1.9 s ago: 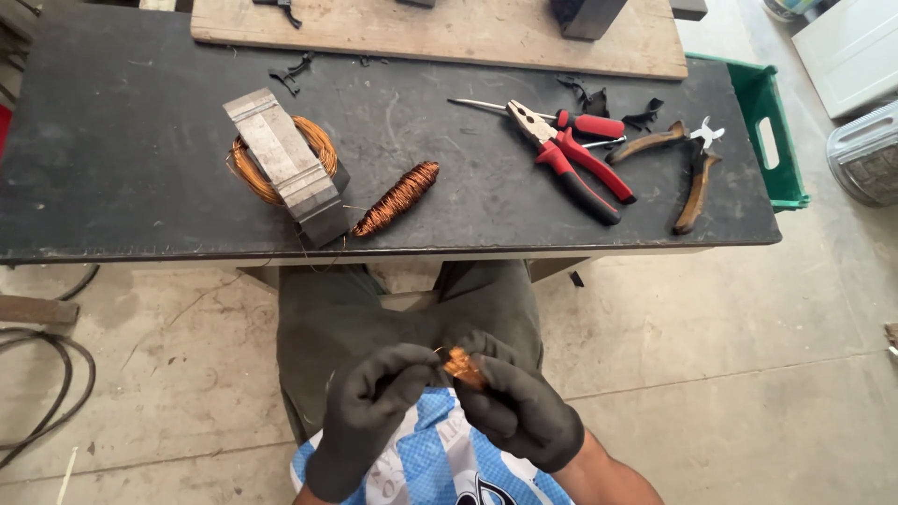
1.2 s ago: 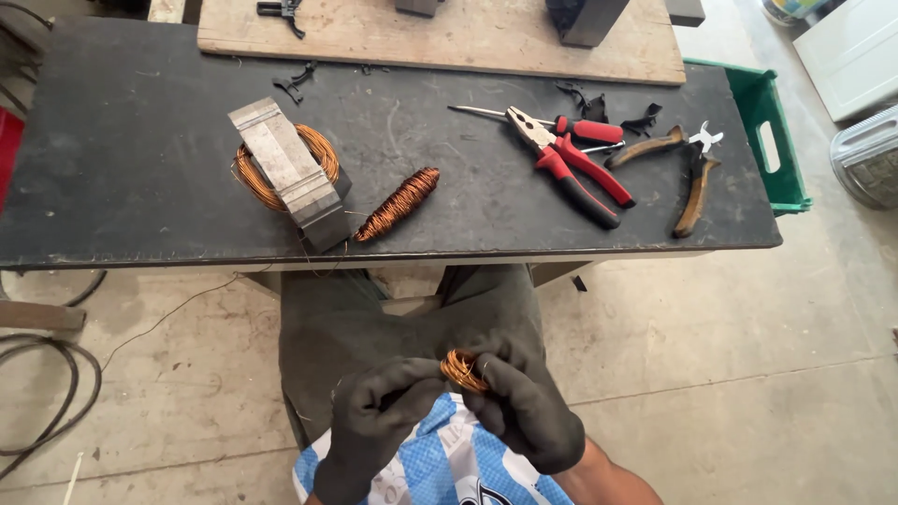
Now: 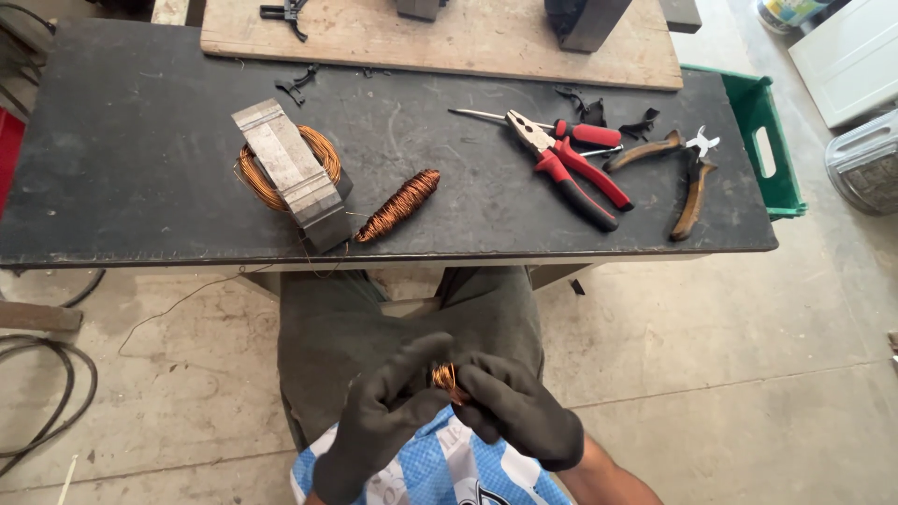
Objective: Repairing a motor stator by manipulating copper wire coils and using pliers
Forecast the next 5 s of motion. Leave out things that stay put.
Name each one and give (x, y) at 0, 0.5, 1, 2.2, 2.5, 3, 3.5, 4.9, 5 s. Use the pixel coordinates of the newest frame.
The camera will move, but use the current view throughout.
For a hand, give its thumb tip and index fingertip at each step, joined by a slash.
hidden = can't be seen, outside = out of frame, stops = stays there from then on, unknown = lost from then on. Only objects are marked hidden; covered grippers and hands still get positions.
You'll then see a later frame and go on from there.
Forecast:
small looped copper wire bundle: (446, 380) (438, 363) (442, 359) (436, 353) (443, 362) (433, 349) (443, 350) (438, 366) (426, 355)
left hand: (449, 389)/(445, 342) (431, 365)/(445, 349) (425, 368)/(427, 349) (440, 358)/(439, 340) (445, 373)/(458, 338) (437, 359)/(437, 343) (429, 360)/(439, 340) (447, 377)/(451, 359) (438, 367)/(438, 355)
right hand: (463, 366)/(456, 389) (453, 382)/(430, 369) (449, 387)/(462, 361) (464, 351)/(428, 369) (453, 370)/(471, 394) (450, 368)/(447, 393) (456, 360)/(474, 406) (444, 380)/(451, 390) (434, 345)/(392, 375)

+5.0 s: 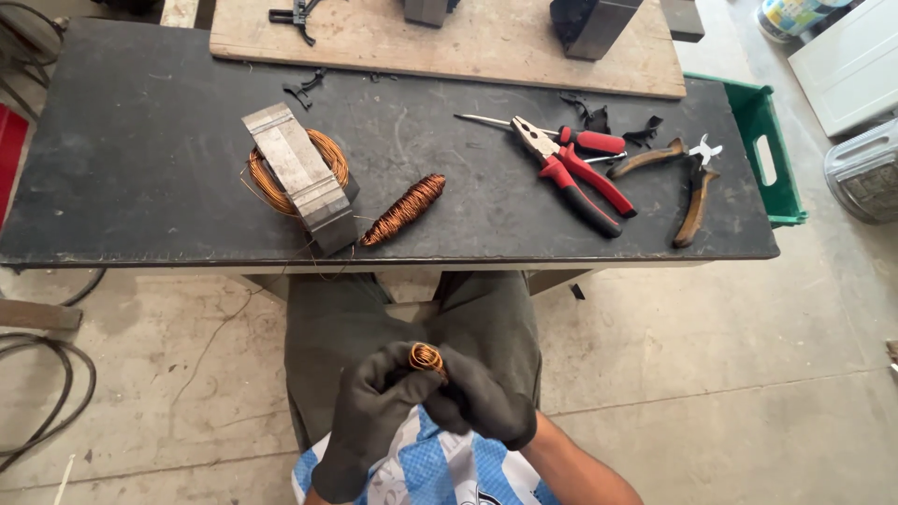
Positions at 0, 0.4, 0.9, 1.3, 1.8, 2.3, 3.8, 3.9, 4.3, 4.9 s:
small looped copper wire bundle: (428, 361) (436, 342) (423, 351) (438, 364) (433, 363) (435, 360) (423, 342) (430, 342) (431, 361) (424, 345)
left hand: (440, 373)/(440, 361) (434, 359)/(448, 341) (437, 359)/(446, 356) (449, 382)/(457, 343) (442, 372)/(454, 360) (446, 375)/(458, 356) (437, 353)/(445, 336) (436, 355)/(444, 338) (438, 369)/(447, 350) (432, 357)/(442, 337)
right hand: (437, 350)/(394, 380) (455, 339)/(453, 380) (445, 347)/(405, 361) (450, 365)/(450, 407) (450, 360)/(440, 335) (451, 362)/(452, 348) (443, 363)/(443, 359) (451, 358)/(444, 363) (443, 366)/(448, 392) (443, 355)/(445, 380)

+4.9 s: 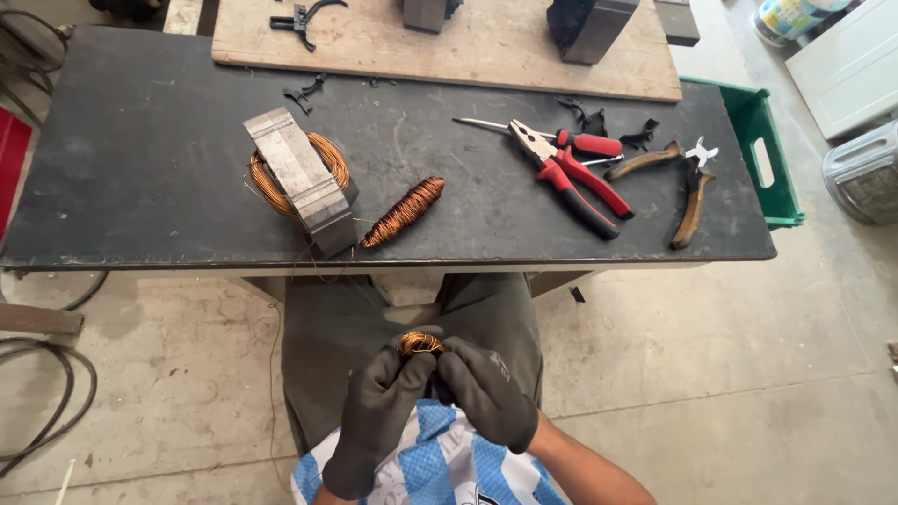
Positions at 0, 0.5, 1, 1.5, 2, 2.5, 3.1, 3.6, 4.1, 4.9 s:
left hand: (430, 357)/(440, 338) (431, 357)/(433, 353) (432, 363)/(442, 345) (424, 356)/(428, 334) (425, 353)/(429, 344) (429, 360)/(428, 340) (421, 358)/(434, 338) (420, 351)/(419, 330) (421, 347)/(417, 332) (427, 366)/(435, 335)
right hand: (441, 355)/(443, 380) (441, 359)/(416, 371) (434, 355)/(449, 387) (440, 345)/(442, 373) (444, 355)/(413, 364) (446, 346)/(403, 333) (441, 337)/(435, 371) (433, 358)/(423, 367) (439, 344)/(428, 354) (434, 351)/(451, 389)

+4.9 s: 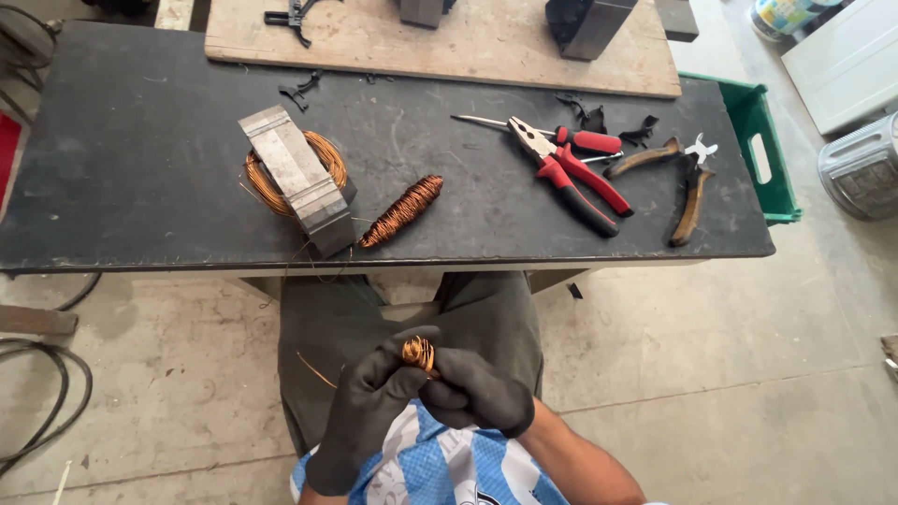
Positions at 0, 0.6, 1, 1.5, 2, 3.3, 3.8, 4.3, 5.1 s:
small looped copper wire bundle: (418, 355) (416, 344) (397, 352) (414, 372) (410, 356) outside outside outside outside
left hand: (427, 368)/(436, 337) (418, 354)/(425, 332) (424, 360)/(422, 347) (431, 381)/(430, 359) (429, 376)/(432, 344) outside outside outside outside
right hand: (434, 352)/(451, 392) (439, 347)/(443, 384) (429, 346)/(380, 337) (427, 377)/(458, 399) (439, 353)/(448, 397) outside outside outside outside/(396, 492)

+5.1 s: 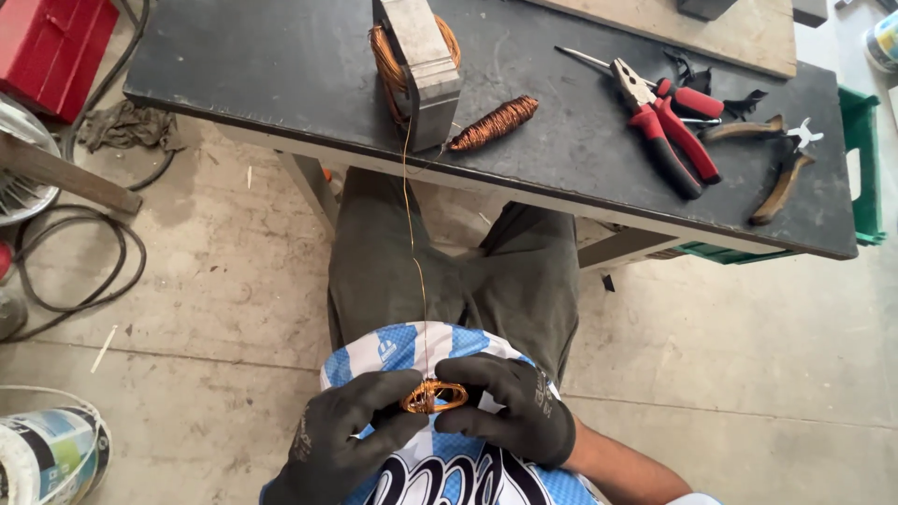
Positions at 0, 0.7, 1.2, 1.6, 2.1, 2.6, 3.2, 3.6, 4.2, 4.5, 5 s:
small looped copper wire bundle: (434, 397) (442, 400) (448, 395) (448, 384) (455, 391) (454, 386) (451, 366) (435, 355) (427, 327) (434, 317) (427, 295)
left hand: (422, 420)/(422, 380) (422, 423)/(429, 380) (440, 420)/(447, 371) (433, 409)/(437, 365) (445, 406)/(450, 368) (445, 399)/(442, 360) (437, 374)/(429, 363) (419, 337)/(425, 379) (419, 347)/(416, 316) (412, 309)/(406, 343) (400, 293)/(406, 273)
right hand: (447, 418)/(446, 369) (455, 410)/(452, 377) (458, 408)/(453, 377) (460, 401)/(457, 362) (457, 398)/(457, 369) (466, 402)/(462, 357) (465, 373)/(459, 371) (448, 346)/(454, 358) (439, 318)/(444, 328) (432, 337)/(433, 284) (438, 288)/(444, 299)

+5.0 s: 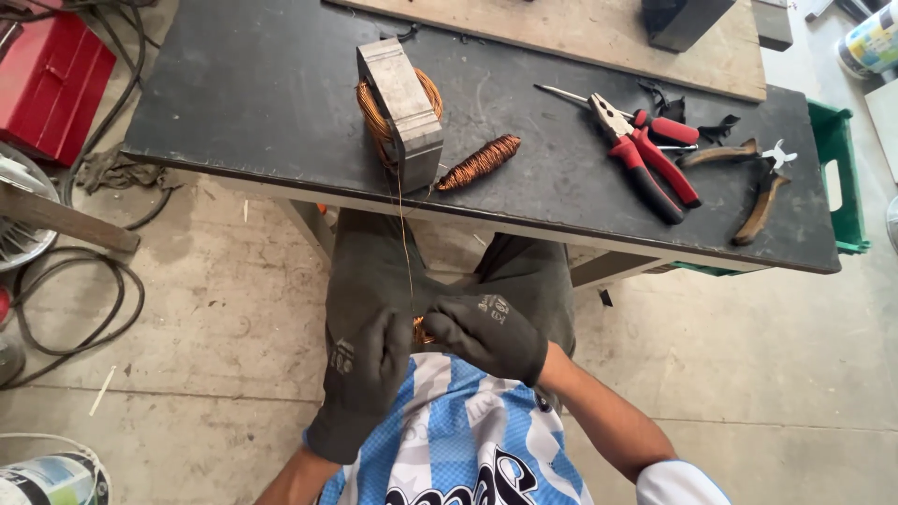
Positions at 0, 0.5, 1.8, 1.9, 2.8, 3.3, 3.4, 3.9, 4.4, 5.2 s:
small looped copper wire bundle: (422, 331) (425, 301) (407, 263) (403, 262) (407, 232) (401, 229) (400, 227) (385, 217) (384, 215) (370, 192)
left hand: (396, 331)/(400, 311) (402, 313)/(399, 295) (380, 246)/(373, 290) (377, 244)/(376, 288) (394, 206)/(393, 264) (390, 227)/(379, 224) (390, 228)/(382, 194) (382, 218)/(379, 188) (356, 203)/(355, 226) (379, 196)/(385, 163)
right hand: (432, 324)/(439, 333) (432, 308)/(425, 295) (420, 269)/(414, 235) (415, 271)/(412, 239) (420, 211)/(428, 241) (410, 240)/(410, 214) (402, 229)/(405, 233) (404, 205)/(395, 233) (406, 209)/(407, 171) (410, 209)/(382, 174)

